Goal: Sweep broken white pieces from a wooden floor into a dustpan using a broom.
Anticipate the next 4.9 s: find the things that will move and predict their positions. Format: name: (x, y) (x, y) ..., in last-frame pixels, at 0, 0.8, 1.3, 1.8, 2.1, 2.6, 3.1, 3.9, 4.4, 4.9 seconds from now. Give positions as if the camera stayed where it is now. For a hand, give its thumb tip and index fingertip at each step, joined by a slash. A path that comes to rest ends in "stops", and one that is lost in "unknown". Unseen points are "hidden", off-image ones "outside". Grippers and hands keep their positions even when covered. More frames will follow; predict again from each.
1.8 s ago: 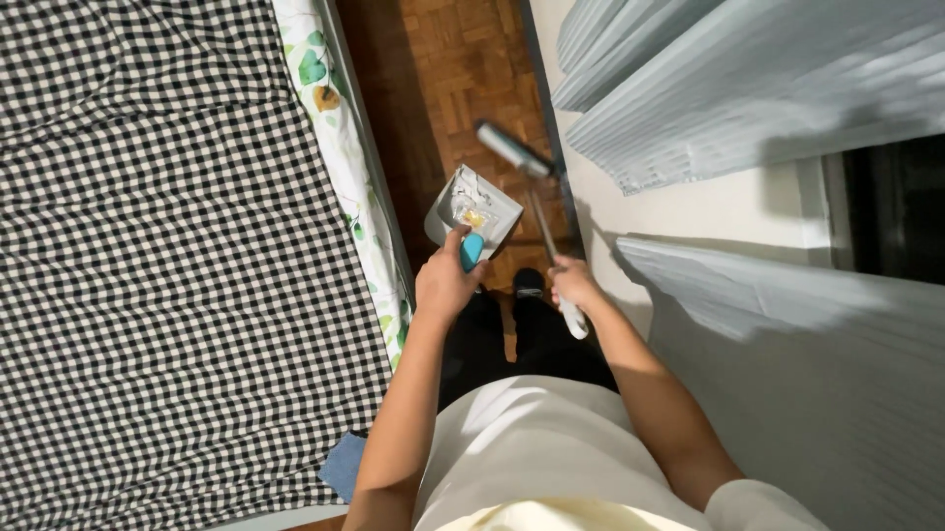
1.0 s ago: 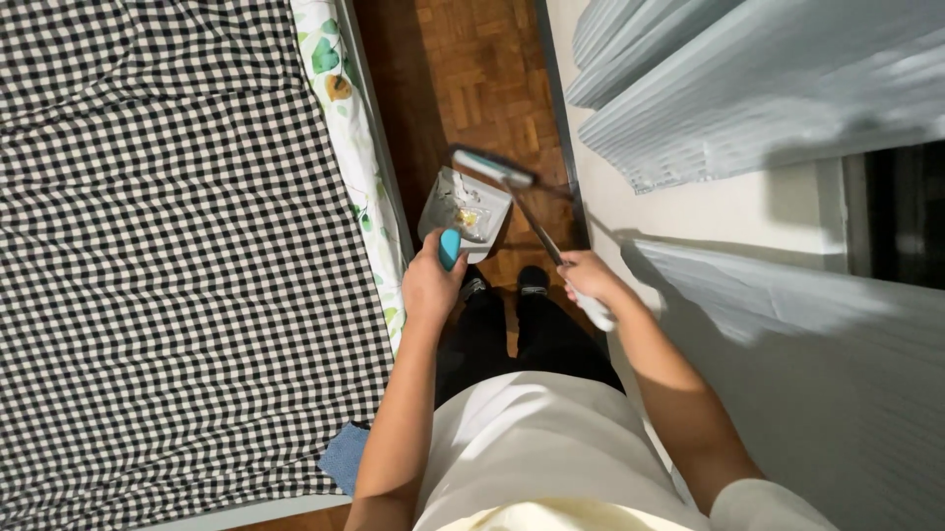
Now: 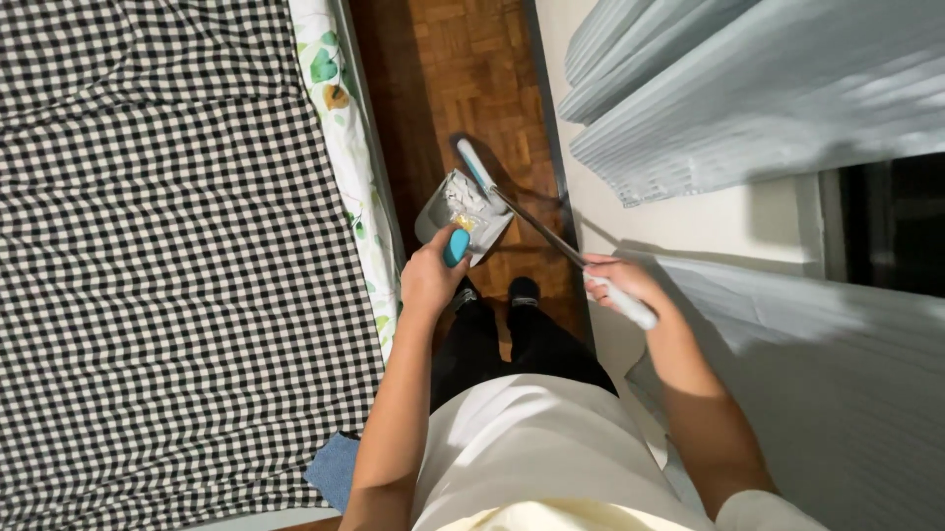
gray dustpan with teal handle: (464, 214) (428, 159) (417, 101) (413, 116) (404, 95) (421, 61) (426, 17) outside outside outside
white and teal broom: (543, 230) (526, 209) (508, 252) (514, 188) (522, 130) (533, 95) (531, 68) (538, 22) outside outside
left hand: (466, 261)/(456, 228) (433, 213)/(401, 196) (427, 196)/(392, 175) (420, 201)/(385, 182) (416, 178)/(380, 161) (426, 127)/(389, 113) (431, 90)/(396, 82) outside outside outside
right hand: (586, 270)/(586, 257) (543, 238)/(549, 243) (508, 254)/(521, 260) (540, 201)/(550, 208) (543, 157)/(549, 162) (553, 121)/(565, 124) (540, 85)/(553, 84) (555, 23)/(569, 23) outside outside/(541, 9)

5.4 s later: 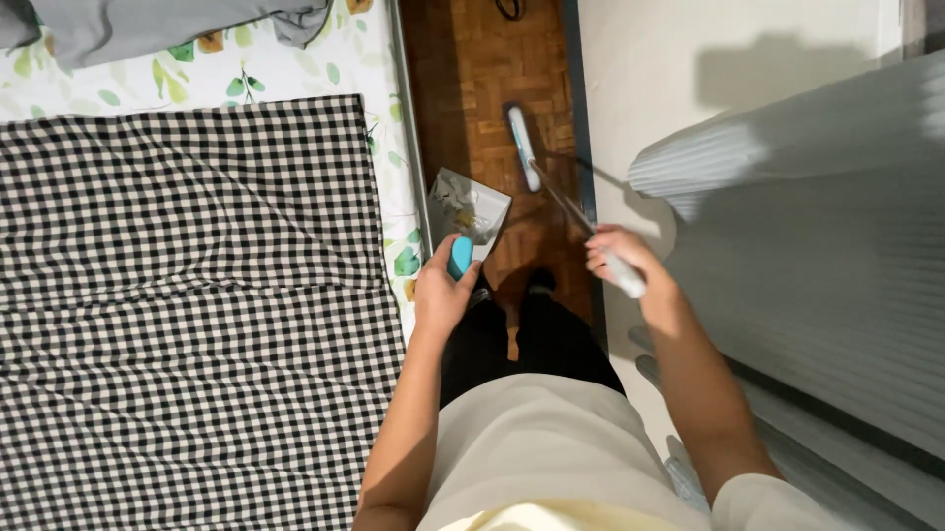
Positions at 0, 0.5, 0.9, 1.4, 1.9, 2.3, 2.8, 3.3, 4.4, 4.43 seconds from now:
gray dustpan with teal handle: (468, 212) (468, 212) (473, 214) (479, 218) (482, 221) (483, 221) (481, 215) (479, 212) (481, 187) (480, 185)
white and teal broom: (569, 205) (554, 211) (554, 197) (556, 209) (560, 230) (556, 220) (545, 193) (557, 210) (582, 167) (580, 163)
left hand: (480, 267)/(458, 237) (489, 262)/(467, 234) (491, 259)/(469, 231) (489, 259)/(468, 231) (490, 260)/(468, 232) (484, 264)/(463, 235) (487, 264)/(465, 236) (484, 260)/(462, 231) (486, 236)/(460, 211) (486, 233)/(459, 209)
right hand: (587, 245)/(593, 230) (572, 247)/(577, 234) (567, 250)/(571, 228) (592, 255)/(593, 238) (607, 260)/(600, 243) (566, 267)/(569, 246) (571, 248)/(579, 230) (607, 236)/(604, 222) (603, 211)/(606, 197) (600, 211)/(602, 196)

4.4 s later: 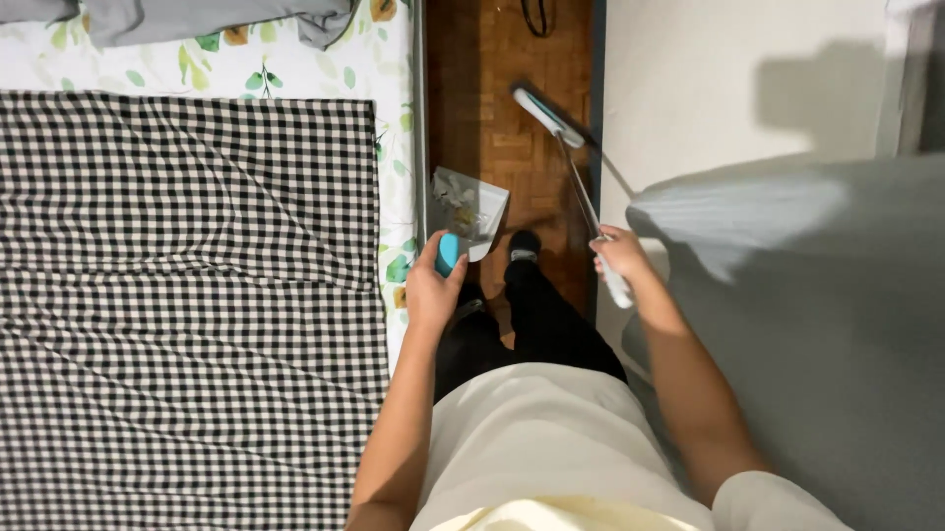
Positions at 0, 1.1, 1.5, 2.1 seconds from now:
gray dustpan with teal handle: (468, 209) (488, 170) (488, 169) (495, 166)
white and teal broom: (580, 193) (569, 187) (564, 155) (594, 150)
left hand: (468, 258)/(446, 230) (492, 209)/(465, 185) stops
right hand: (594, 243)/(599, 228) (607, 211)/(605, 200) (597, 203)/(597, 184) (624, 182)/(619, 172)

